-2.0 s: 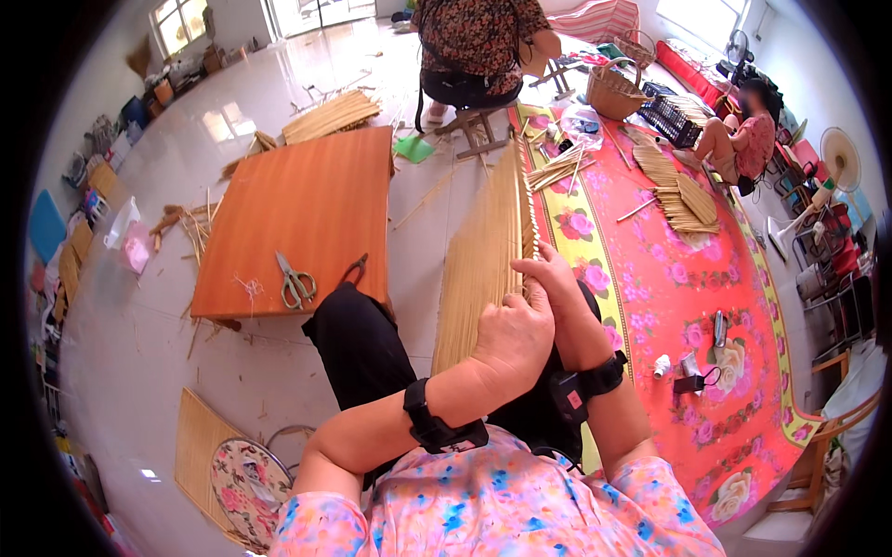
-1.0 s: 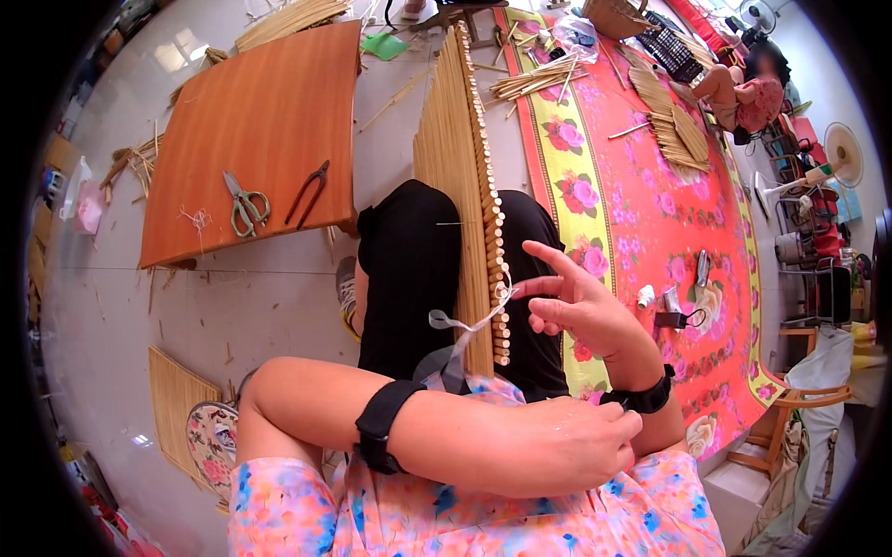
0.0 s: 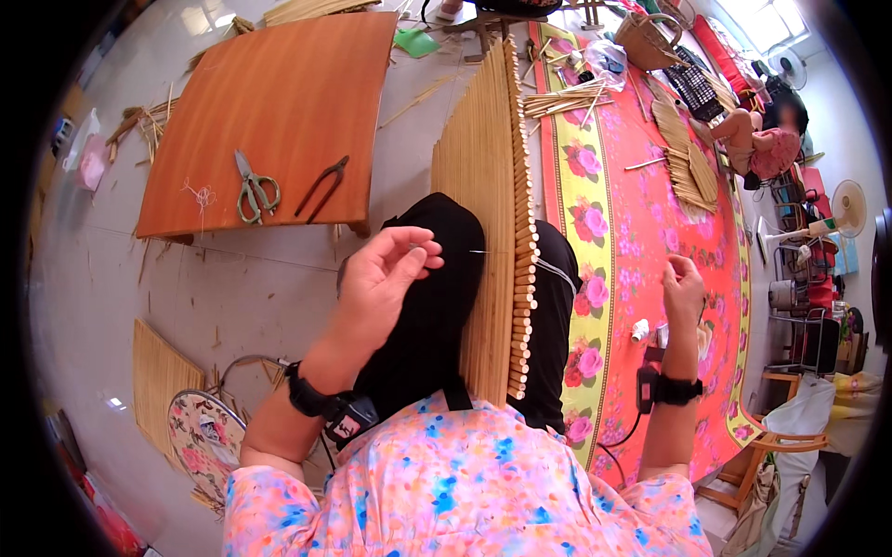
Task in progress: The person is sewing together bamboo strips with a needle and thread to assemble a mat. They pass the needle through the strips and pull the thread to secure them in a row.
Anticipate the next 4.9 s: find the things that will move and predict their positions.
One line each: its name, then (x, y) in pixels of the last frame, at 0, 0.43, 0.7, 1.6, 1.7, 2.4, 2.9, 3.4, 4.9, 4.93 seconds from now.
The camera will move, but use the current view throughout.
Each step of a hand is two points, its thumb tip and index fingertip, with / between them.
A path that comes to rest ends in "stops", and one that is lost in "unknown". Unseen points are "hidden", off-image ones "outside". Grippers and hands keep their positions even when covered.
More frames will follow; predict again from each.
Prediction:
needle with white thread: (557, 272) (494, 247) (508, 253) (337, 264) (396, 266) (429, 215) (401, 233) (472, 241) (510, 251) (508, 251)
left hand: (427, 257)/(436, 240) (506, 251)/(507, 247) (508, 249)/(504, 250) (141, 211)/(146, 215) (305, 215)/(307, 212) (380, 200)/(399, 211) (370, 224)/(375, 240) (448, 237)/(458, 224) (495, 254)/(494, 252) (496, 253)/(494, 251)
right hand: (657, 261)/(657, 258) (510, 266)/(533, 258) (516, 267)/(538, 263) (517, 275)/(534, 268) (518, 277)/(534, 267) (527, 279)/(538, 272) (533, 281)/(539, 273) (524, 288)/(534, 269) (532, 290)/(537, 269) (532, 290)/(537, 269)

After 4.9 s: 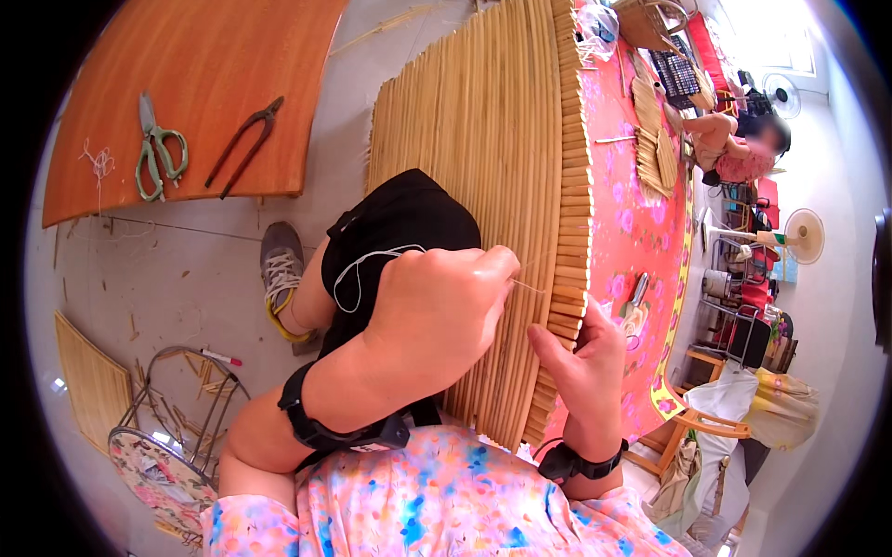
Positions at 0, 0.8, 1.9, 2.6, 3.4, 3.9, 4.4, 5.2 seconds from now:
needle with white thread: (519, 281) (506, 290) (506, 291) (508, 292) (476, 279) (439, 273) (402, 284) (425, 273)
left hand: (501, 281)/(499, 278) (477, 308)/(485, 294) (472, 309)/(488, 295) (470, 312)/(489, 295) (461, 298)/(477, 288) (448, 296)/(467, 288) (422, 289)/(438, 282) (453, 285)/(461, 270)
right hand: (534, 326)/(541, 296) (531, 329)/(537, 301) (533, 331)/(538, 305) (532, 331)/(536, 306) (508, 345)/(517, 301) (488, 373)/(506, 294) (476, 379)/(504, 286) (486, 380)/(503, 294)

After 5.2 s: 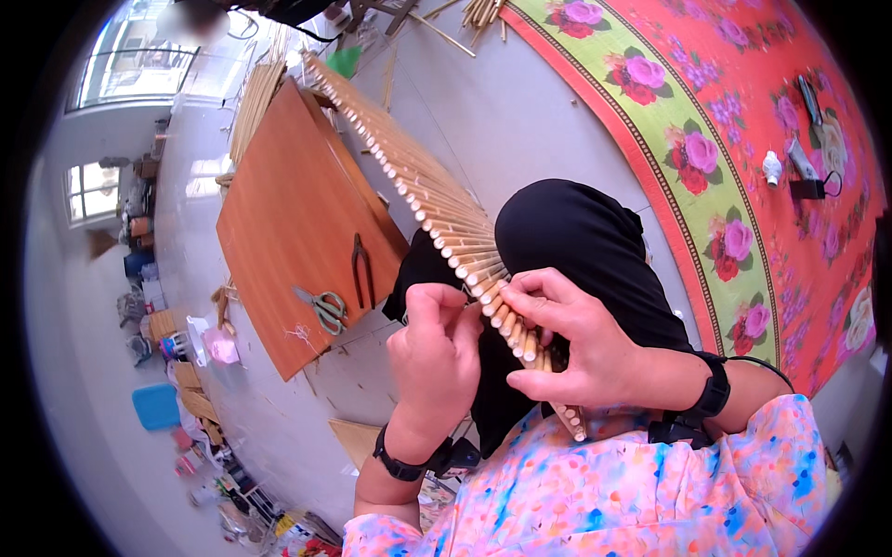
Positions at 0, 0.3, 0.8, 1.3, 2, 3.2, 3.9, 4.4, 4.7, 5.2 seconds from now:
bamboo strip mat: (449, 230) (447, 237) (473, 251) (441, 178) (505, 133) (484, 127) (450, 155) (442, 140) (447, 148) (444, 153)
needle with white thread: (470, 299) (411, 315) (449, 285) (449, 285) hidden (416, 170) (450, 279) (433, 273) (399, 289) (388, 294)
left hand: (471, 307)/(454, 300) (486, 296)/(464, 283) (439, 214)/(456, 192) (409, 111)/(371, 88) (580, 250)/(556, 241) (290, 262)/(302, 252) (328, 331)/(341, 329) (345, 328)/(364, 347) (262, 357)/(282, 350) (261, 357)/(279, 349)
right hand: (517, 379)/(505, 295) (527, 369)/(506, 287) (543, 315)/(510, 250) (654, 279)/(658, 321) (505, 204)/(553, 106) (580, 116)/(594, 123) (548, 194)/(555, 150) (549, 221)/(541, 175) (538, 236)/(550, 214) (546, 248)/(556, 229)

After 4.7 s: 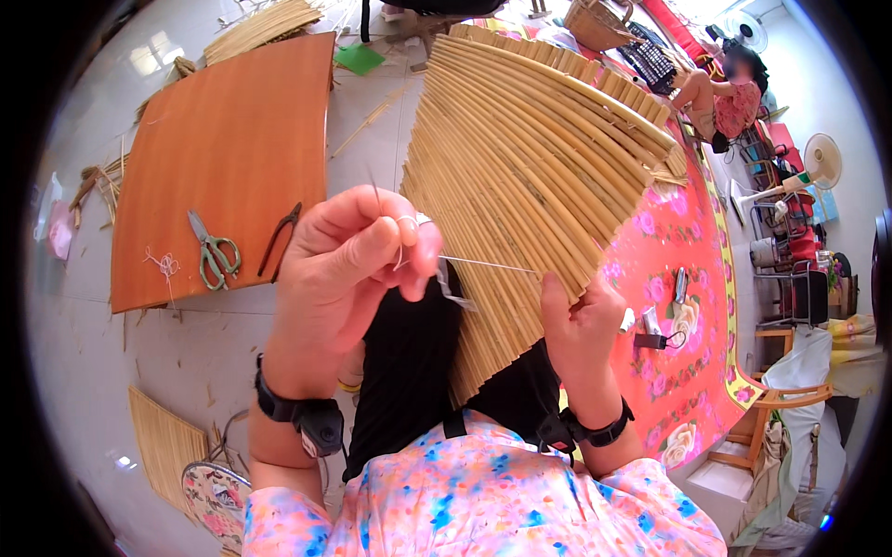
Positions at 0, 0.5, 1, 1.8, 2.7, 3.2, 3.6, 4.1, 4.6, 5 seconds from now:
bamboo strip mat: (519, 195) (515, 196) (516, 195) (520, 190) (512, 179) (495, 173) (495, 168) (496, 168) (504, 167) (506, 162)
needle with white thread: (446, 259) (412, 263) (449, 261) (537, 278) (457, 281) hidden hidden hidden hidden hidden
left hand: (373, 224)/(402, 234) (350, 225)/(364, 234) (416, 269)/(417, 243) (497, 291)/(530, 267) (454, 280)/(464, 273) (437, 277)/(449, 271) (443, 278)/(451, 270) (459, 273)/(461, 271) (460, 271)/(466, 267) (475, 268)/(483, 241)
right hand: (546, 274)/(553, 266) (552, 282)/(561, 274) (550, 286)/(559, 284) (554, 295)/(561, 273) (511, 300)/(539, 261) (474, 314)/(527, 265) (475, 318)/(527, 264) (474, 320)/(526, 263) (479, 307)/(530, 261) (484, 304)/(532, 264)

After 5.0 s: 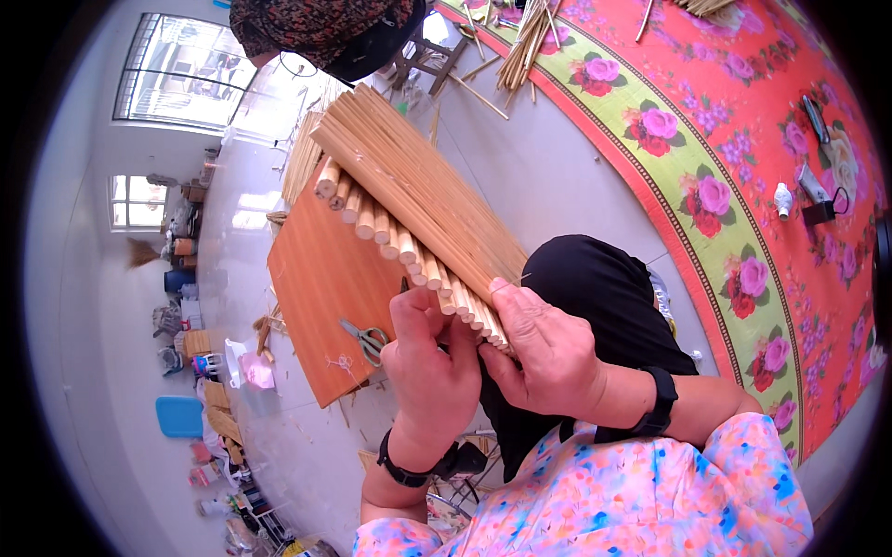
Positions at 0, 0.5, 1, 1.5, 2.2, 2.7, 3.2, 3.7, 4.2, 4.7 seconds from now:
bamboo strip mat: (415, 216) (410, 228) (385, 275) (454, 508) (538, 318) (470, 327) (484, 265) (445, 272) (464, 290) (461, 282)
dark red-handled pliers: (404, 284) (404, 284) (404, 284) (404, 284) (404, 284) (404, 284) (404, 284) (404, 284) (404, 284) (421, 297)
left hand: (459, 314)/(437, 297) (364, 275)/(310, 223) (343, 183)/(313, 149) (506, 287)/(465, 297) (626, 364)/(625, 341) (648, 387)/(636, 363) (586, 342)/(570, 323) (535, 243)/(532, 241) (432, 249)/(434, 242) (419, 287)/(428, 286)
right hand: (485, 340)/(503, 285) (490, 331)/(493, 284) (522, 289)/(511, 241) (787, 93)/(758, 70) (641, 236)/(622, 214) (616, 298)/(595, 265) (586, 234)/(610, 220) (564, 248)/(598, 243) (573, 250)/(594, 244) (560, 249)/(582, 244)

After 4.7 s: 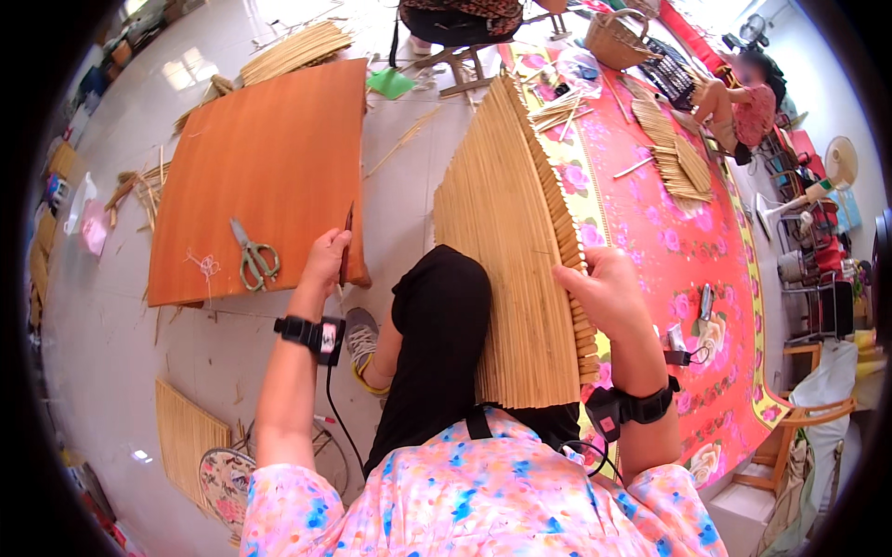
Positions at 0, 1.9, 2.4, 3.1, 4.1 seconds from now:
bamboo strip mat: (513, 244) (474, 270) (474, 270) (474, 270) (490, 236)
needle with white thread: hidden (526, 270) (539, 264) (540, 243) (514, 258)
dark red-handled pliers: (346, 244) (428, 248) (332, 234) (322, 251) (322, 251)
left hand: (350, 233)/(354, 238) (422, 282)/(409, 282) (342, 249)/(328, 236) (506, 223)/(518, 223) (518, 261)/(517, 250)
right hand: (559, 269)/(566, 275) (561, 228)/(554, 229) (573, 223)/(563, 232) (568, 241)/(575, 236) (552, 283)/(573, 272)

